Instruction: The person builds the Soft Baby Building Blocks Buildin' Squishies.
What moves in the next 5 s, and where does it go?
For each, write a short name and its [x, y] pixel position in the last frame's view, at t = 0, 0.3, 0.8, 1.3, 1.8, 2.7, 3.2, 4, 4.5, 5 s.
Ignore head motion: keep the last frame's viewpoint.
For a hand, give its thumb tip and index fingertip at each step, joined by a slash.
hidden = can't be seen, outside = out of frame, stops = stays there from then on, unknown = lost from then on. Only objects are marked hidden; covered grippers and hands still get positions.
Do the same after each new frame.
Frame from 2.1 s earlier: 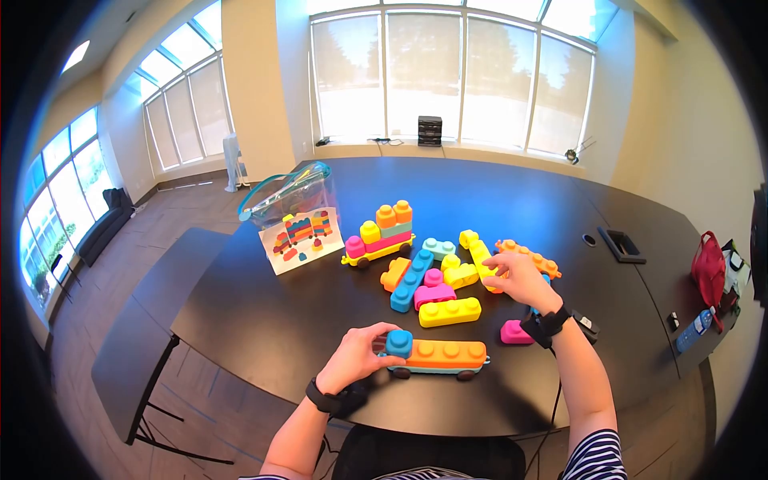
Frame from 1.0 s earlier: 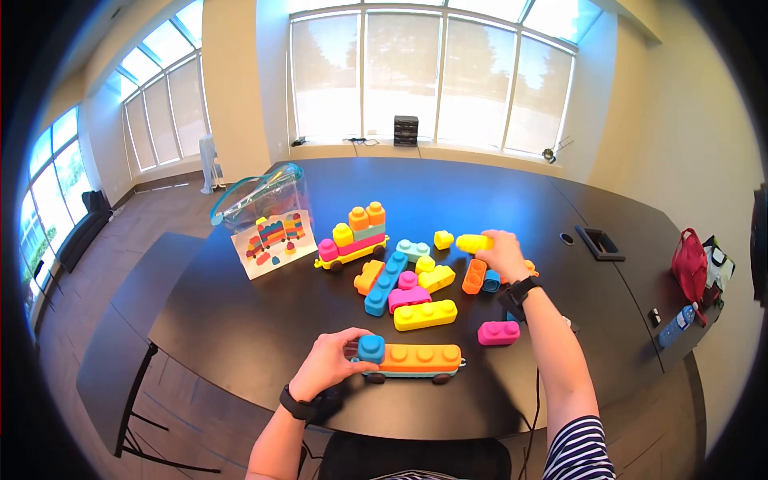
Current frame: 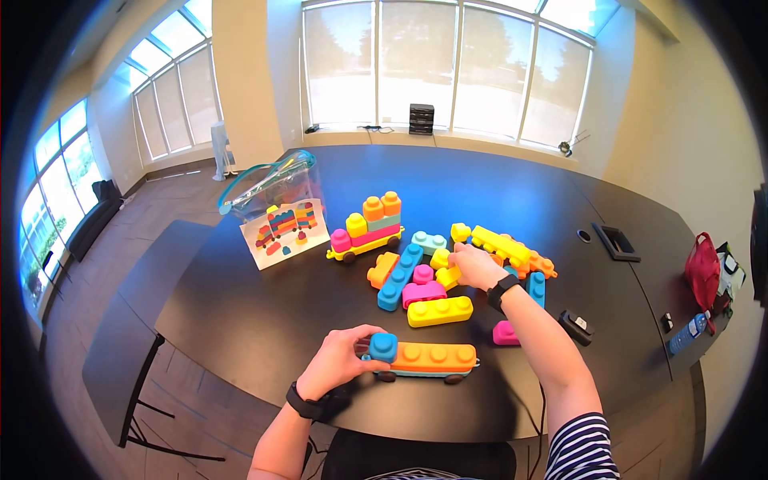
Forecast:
yellow three-stud block: [439, 312] [439, 312] [438, 313] [443, 332] [431, 352] [434, 361] stops
pink two-stud block: [424, 294] [424, 294] [424, 294] [424, 294] [424, 294] [424, 294] [424, 302] [396, 341] stops
right hand: [461, 276]/[453, 266] [463, 287]/[462, 261] [446, 315]/[444, 291] [462, 347]/[441, 318] [452, 364]/[433, 340] [455, 303]/[445, 284] [434, 309]/[432, 290] [407, 356]/[387, 322] [409, 358]/[387, 324] [412, 363]/[387, 324]

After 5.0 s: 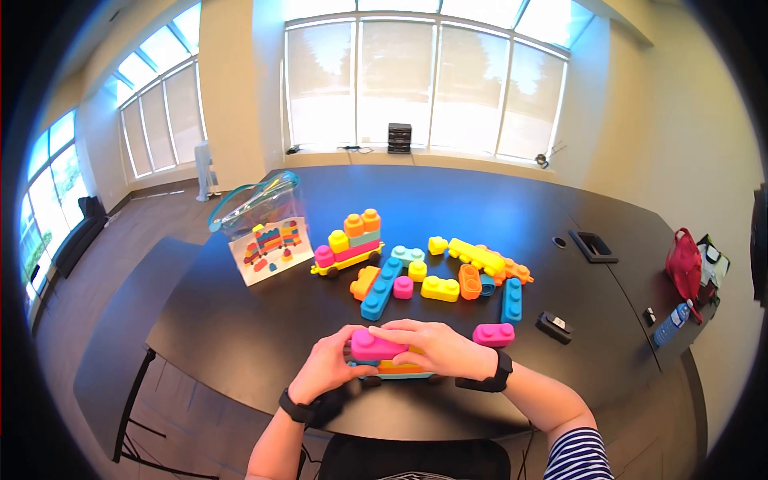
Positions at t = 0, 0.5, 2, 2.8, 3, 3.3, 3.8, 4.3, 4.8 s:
pink two-stud block: [493, 335] [493, 335] [432, 342] stops
blue four-stud block: [382, 288] [382, 288] [382, 288] [382, 288] [382, 288] [378, 294] [389, 299] [397, 273] [394, 333]
left hand: [377, 372]/[369, 333] [376, 361]/[370, 327] [375, 358]/[370, 324] [373, 359]/[368, 326] stops
right hand: [396, 364]/[371, 327] [507, 307]/[504, 286] [434, 361]/[427, 324] [451, 315]/[440, 298] [423, 294]/[410, 276] [389, 295]/[375, 275] [399, 300]/[381, 291] [408, 292]/[400, 251] [396, 350]/[373, 318]

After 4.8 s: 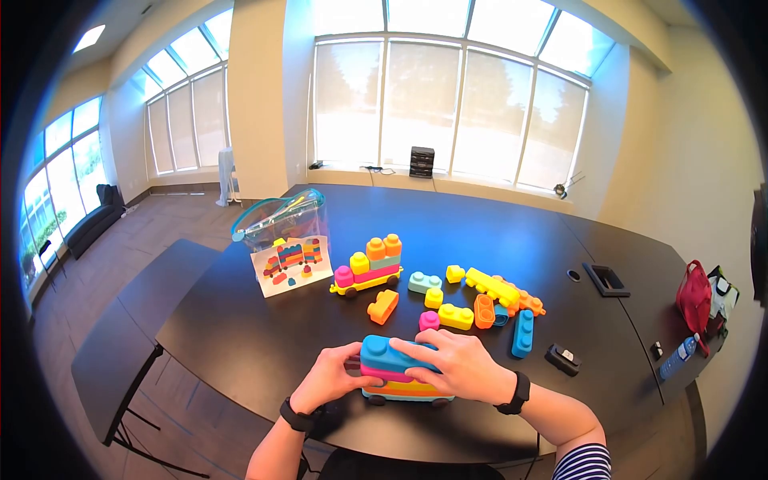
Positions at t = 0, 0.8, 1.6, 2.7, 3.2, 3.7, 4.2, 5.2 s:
yellow four-stud block: [493, 287] [493, 287] [493, 287] [494, 279] [486, 350] stops
blue four-stud block: [412, 358] [414, 358] [423, 357] [419, 356] [425, 356] [426, 356] [429, 357] [432, 355]
orange single-stud block: hidden hidden hidden [512, 303] [512, 305] [510, 309] [428, 317] [392, 344]
left hand: [381, 383]/[377, 353] [384, 384]/[378, 352] [386, 377]/[394, 341] [375, 378]/[381, 342] [384, 378]/[390, 342] [386, 377]/[394, 342] [393, 376]/[386, 329] [385, 388]/[382, 346]
right hand: [411, 374]/[393, 342] [416, 370]/[396, 339] [456, 378]/[448, 338] [508, 288]/[513, 275] [510, 309]/[510, 296] [509, 315]/[512, 296] [424, 332]/[429, 297] [464, 378]/[463, 324]

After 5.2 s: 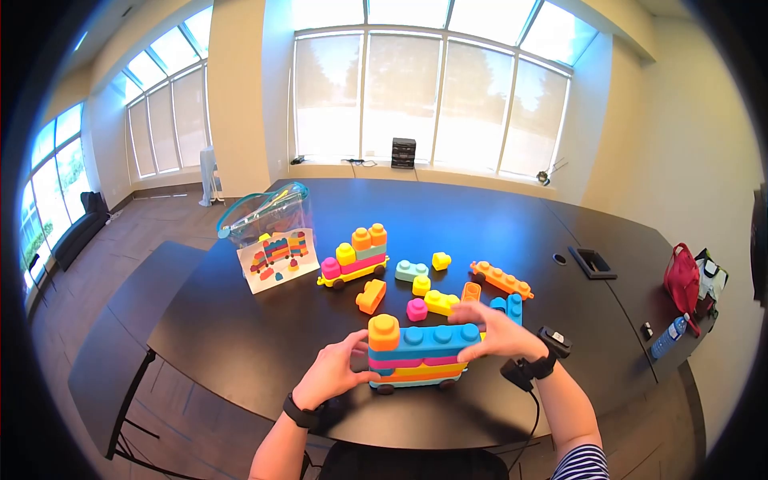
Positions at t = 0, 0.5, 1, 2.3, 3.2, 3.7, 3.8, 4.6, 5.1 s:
light blue wheeled base with blocks: [416, 378] [418, 378] [418, 380] [452, 239] [434, 259] [427, 259] stops
yellow three-stud block: [427, 370] [431, 372] [433, 374] [459, 228] [444, 250] [436, 251] stops
pink two-stud block: [395, 362] [396, 364] [398, 365] [437, 216] [425, 238] [417, 238] stops
pink two-stud block: [444, 360] [449, 362] [451, 364] [470, 220] [457, 239] [448, 242] stops
blue four-stud block: [425, 342] [422, 344] [423, 346] [453, 206] [440, 227] [433, 228] stops
orange single-stud block: [384, 332] [374, 332] [376, 334] [424, 193] [415, 216] [409, 213] stops
left hand: [379, 377]/[374, 335] [380, 384]/[374, 365] [386, 391]/[376, 366] [424, 251]/[422, 229] [402, 257]/[395, 245] [354, 270]/[340, 247] [356, 272]/[344, 254] [355, 273]/[346, 253] [424, 278]/[426, 261]
right hand: [458, 363]/[453, 309] [444, 386]/[441, 357] [446, 392]/[444, 366] [469, 250]/[467, 226] [458, 261]/[459, 254] [449, 263]/[450, 254] [449, 263]/[450, 254] [446, 262]/[448, 252] [487, 289]/[489, 272]

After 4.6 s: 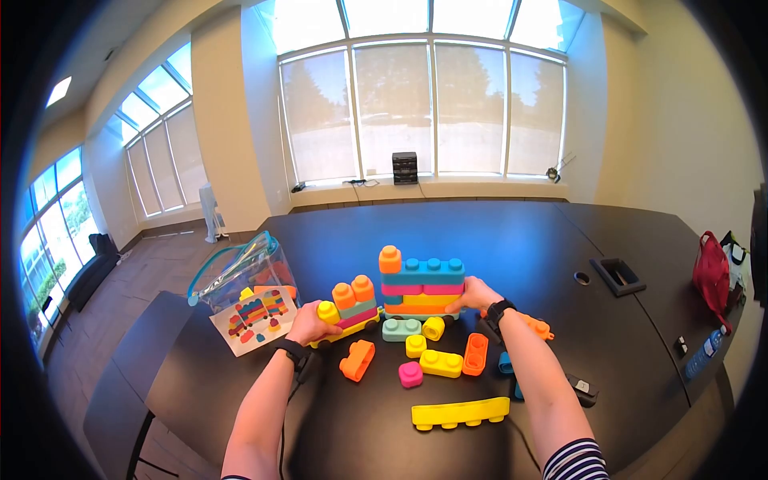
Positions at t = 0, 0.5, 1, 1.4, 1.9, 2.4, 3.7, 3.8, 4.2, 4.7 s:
yellow four-stud block: [460, 413] [460, 413] [460, 413] [460, 413] [460, 413] [445, 415] stops
orange wheeled base: [534, 325] [502, 315] [498, 300] [439, 470] [420, 448] [411, 465] [429, 459] [430, 458] [409, 468] [394, 478]
mint two-stud block: [402, 329] [409, 329] [382, 332] [383, 347] stops
yellow single-stud block: [433, 328] [433, 328] [431, 337] [423, 347] stops
blue three-stud block: [518, 390] [518, 390] [518, 390] [518, 390] [518, 390] [518, 390] [484, 352] [431, 420] [404, 450] [385, 454]
left hand: [340, 332]/[329, 308] [415, 339]/[417, 317] [427, 347]/[439, 329] [408, 372]/[423, 357] [358, 458]/[362, 425] [378, 479]/[372, 436] outside/[394, 439] [401, 477]/[394, 440] [385, 476]/[381, 439] [381, 473]/[383, 436]
right hand: [447, 308]/[448, 294] [498, 334]/[500, 311] [499, 321]/[494, 292] [451, 479]/[424, 450] [427, 457]/[408, 424] [425, 441]/[426, 416] [501, 377]/[492, 344] [456, 440]/[428, 415] [436, 462]/[396, 444] [411, 466]/[376, 444]

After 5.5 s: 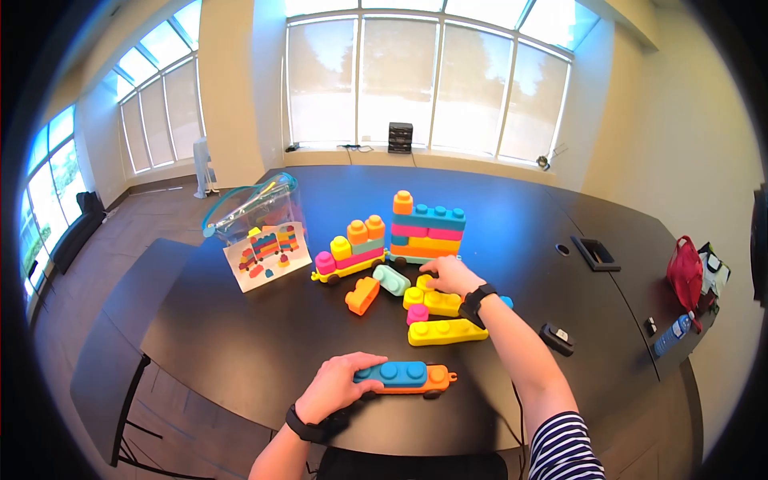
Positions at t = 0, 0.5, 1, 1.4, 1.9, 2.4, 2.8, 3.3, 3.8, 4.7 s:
orange wheeled base: [410, 385] [408, 386] [406, 389] [402, 388] [406, 389] [399, 389] stops
yellow single-stud block: [426, 283] [431, 271] [440, 369] stops
orange two-stud block: [471, 296] [471, 296] [471, 296] [471, 296] [471, 296] [468, 281] [382, 357] [377, 369] stops
left hand: [383, 386]/[384, 359] [378, 384]/[383, 358] [383, 385]/[384, 360] [382, 385]/[382, 360] [383, 389]/[382, 352] [371, 393]/[367, 358] [370, 389]/[362, 360] [370, 391]/[362, 360] [374, 385]/[369, 351] [367, 384]/[363, 352]
right hand: [429, 285]/[422, 271] [429, 278]/[429, 257] [445, 379]/[432, 358] [440, 386]/[427, 363] [462, 283]/[475, 269] [462, 280]/[467, 258] [391, 371]/[390, 349] [387, 382]/[380, 366] [395, 367]/[380, 360] [382, 312]/[370, 294]

